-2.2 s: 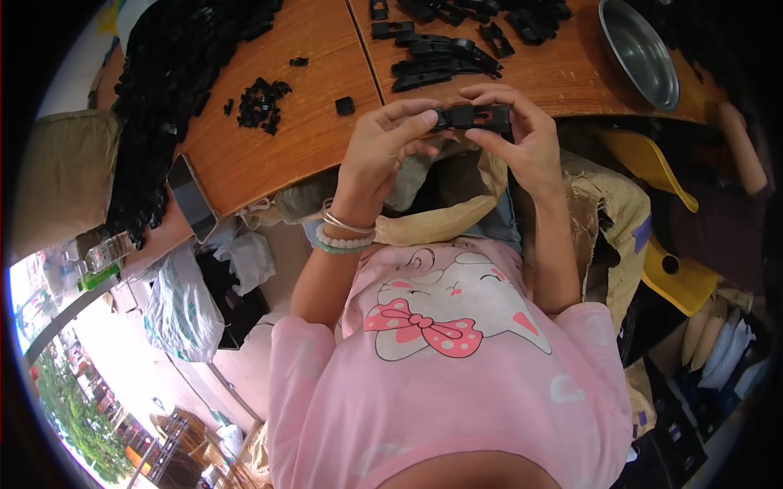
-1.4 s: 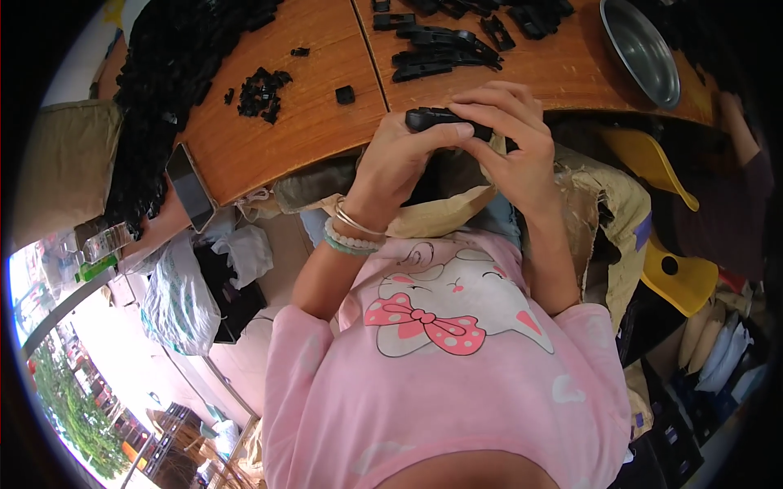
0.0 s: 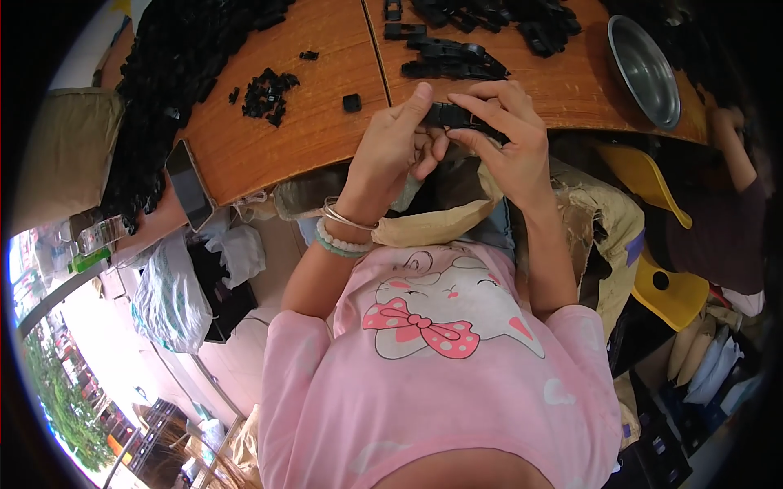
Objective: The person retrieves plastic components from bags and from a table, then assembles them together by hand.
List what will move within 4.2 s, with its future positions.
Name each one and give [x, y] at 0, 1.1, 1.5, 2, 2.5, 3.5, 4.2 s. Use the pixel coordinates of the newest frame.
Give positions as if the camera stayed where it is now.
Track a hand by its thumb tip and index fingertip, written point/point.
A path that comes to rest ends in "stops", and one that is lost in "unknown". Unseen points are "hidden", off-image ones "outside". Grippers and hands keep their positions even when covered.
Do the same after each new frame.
long black plastic buckle lever: hidden [453, 67] [452, 93] [451, 111] [443, 127] hidden hidden
black plastic buckle frame: [536, 39] [520, 46] [512, 50] [486, 116] [494, 139] hidden hidden
long black plastic buckle lever: hidden hidden hidden [434, 76] [434, 76] [451, 96] [458, 108]
black plastic buckle frame: hidden hidden hidden [513, 54] [513, 54] [528, 66] [504, 121]
left hand: [433, 91]/[447, 131] [457, 80]/[451, 63] [436, 92]/[438, 81] [435, 94]/[446, 90] [476, 137]/[474, 140] [454, 106]/[449, 100] [485, 109]/[482, 128]
right hand: [456, 138]/[454, 103] [530, 33]/[535, 33] [514, 71]/[526, 49] [469, 130]/[475, 99] [473, 146]/[472, 117] [516, 70]/[532, 72] [482, 128]/[484, 102]

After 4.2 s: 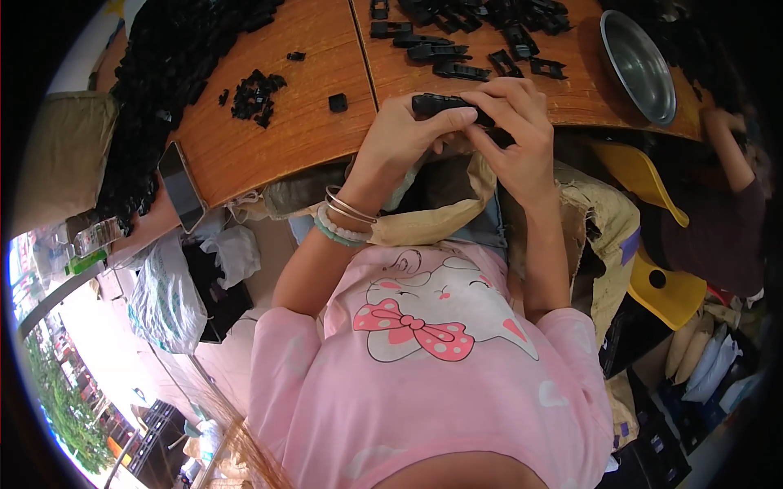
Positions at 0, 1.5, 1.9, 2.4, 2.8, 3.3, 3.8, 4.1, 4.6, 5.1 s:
long black plastic buckle lever: [461, 72] [457, 109] [439, 107] [460, 115] [466, 115] hidden hidden hidden hidden hidden
black plastic buckle frame: [504, 65] [496, 116] [492, 129] [490, 126] [492, 124] hidden hidden hidden hidden hidden
long black plastic buckle lever: [437, 54] [437, 54] [437, 54] [437, 54] [437, 54] [433, 49] [451, 90] [452, 97] [431, 105] hidden
black plastic buckle frame: [547, 68] [547, 68] [547, 68] [547, 68] [547, 68] [547, 69] [497, 98] [487, 105] [476, 116] hidden
left hand: [468, 105]/[466, 125] [433, 98]/[439, 90] [470, 111]/[476, 113] [441, 81]/[464, 121] [459, 110]/[442, 124] [431, 67]/[424, 43] [427, 81]/[439, 74] [429, 86]/[435, 78] [461, 112]/[463, 117] [425, 61]/[422, 53]
right hand: [466, 125]/[467, 98] [476, 126]/[482, 99] [460, 134]/[467, 103] [469, 132]/[478, 106] [473, 131]/[482, 109] [554, 73]/[560, 63] [474, 111]/[483, 81] [472, 118]/[478, 90] [460, 131]/[465, 100] [474, 111]/[472, 100]

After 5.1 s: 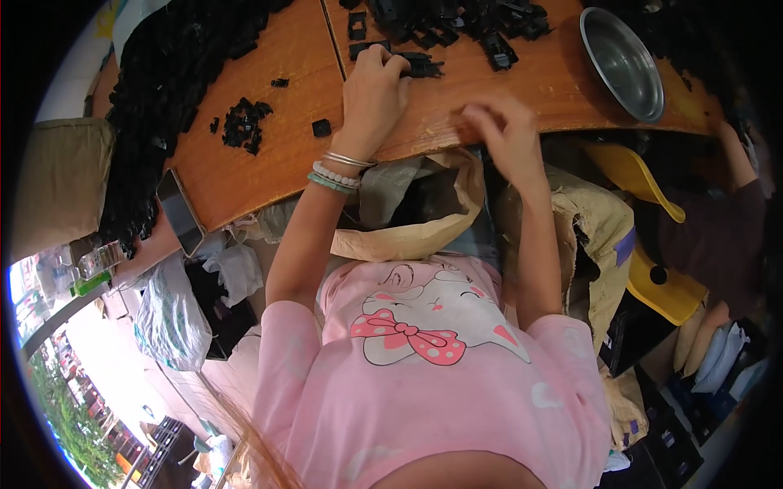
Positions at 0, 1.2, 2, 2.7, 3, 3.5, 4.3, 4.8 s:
long black plastic buckle lever: [416, 68] [418, 112] [402, 130] hidden hidden hidden hidden hidden
black plastic buckle frame: [498, 51] [444, 116] [442, 143] [465, 161] hidden hidden hidden hidden
long black plastic buckle lever: hidden [401, 59] [401, 59] [403, 61] [410, 72] [388, 84] [391, 121] hidden
black plastic buckle frame: hidden [499, 62] [499, 62] [499, 62] [499, 62] [493, 55] [437, 126] hidden
left hand: [408, 78]/[405, 70] [397, 91]/[416, 117] [429, 128]/[434, 137] [394, 70]/[402, 54] [400, 90]/[412, 76] [403, 84]/[396, 91] [426, 121]/[424, 132] [354, 133]/[341, 126]
right hand: [458, 126]/[457, 114] [429, 128]/[428, 100] [431, 149]/[438, 122] [451, 171]/[452, 158] [440, 171]/[444, 166] [502, 71]/[495, 48] [430, 135]/[430, 105] [451, 175]/[445, 153]

